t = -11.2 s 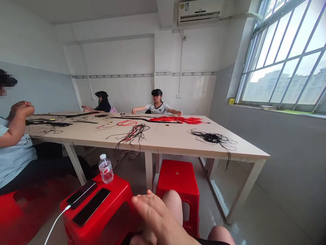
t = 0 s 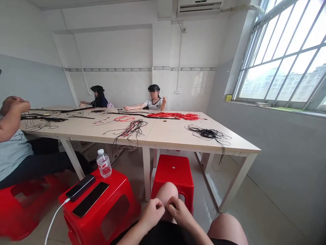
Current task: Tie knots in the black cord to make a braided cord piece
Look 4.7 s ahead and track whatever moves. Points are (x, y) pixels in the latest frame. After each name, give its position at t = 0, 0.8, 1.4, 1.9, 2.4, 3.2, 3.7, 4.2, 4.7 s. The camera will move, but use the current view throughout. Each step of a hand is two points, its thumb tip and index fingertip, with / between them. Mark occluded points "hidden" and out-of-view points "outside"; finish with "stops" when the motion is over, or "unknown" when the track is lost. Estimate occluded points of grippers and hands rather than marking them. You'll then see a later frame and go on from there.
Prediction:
black cord piece: (166, 207) (169, 200) (169, 205) (166, 206) (163, 224) (159, 228) (151, 227) (158, 226) (159, 218)
left hand: (162, 209)/(162, 211) (163, 205)/(165, 209) (165, 204)/(164, 208) (161, 208)/(161, 212) (157, 226)/(154, 233) (148, 231)/(151, 236) (152, 227)/(154, 230) (151, 221)/(152, 230) (154, 213)/(155, 220)
right hand: (170, 206)/(169, 209) (175, 204)/(175, 209) outside outside/(159, 244) outside (202, 228)/(209, 218) (159, 223)/(154, 212) (171, 232)/(171, 233) (178, 203)/(176, 202)

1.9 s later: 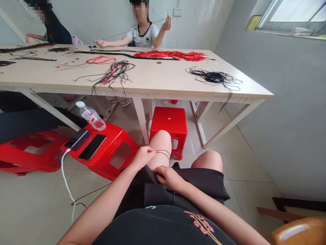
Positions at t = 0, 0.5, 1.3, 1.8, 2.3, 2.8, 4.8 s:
black cord piece: (159, 152) (158, 163) (154, 166) (147, 166) (153, 165) (153, 160) (159, 154)
left hand: (155, 153)/(155, 156) (152, 166)/(150, 170) (145, 169)/(148, 171) (148, 166)/(150, 168) (146, 163)/(148, 168) (149, 158)/(150, 162) (152, 158)/(154, 159)
right hand: (160, 176)/(154, 175) (190, 177)/(194, 181) (189, 161)/(195, 154) (154, 164)/(149, 157) (164, 167)/(164, 167) (171, 149)/(169, 148) (176, 148)/(177, 155)

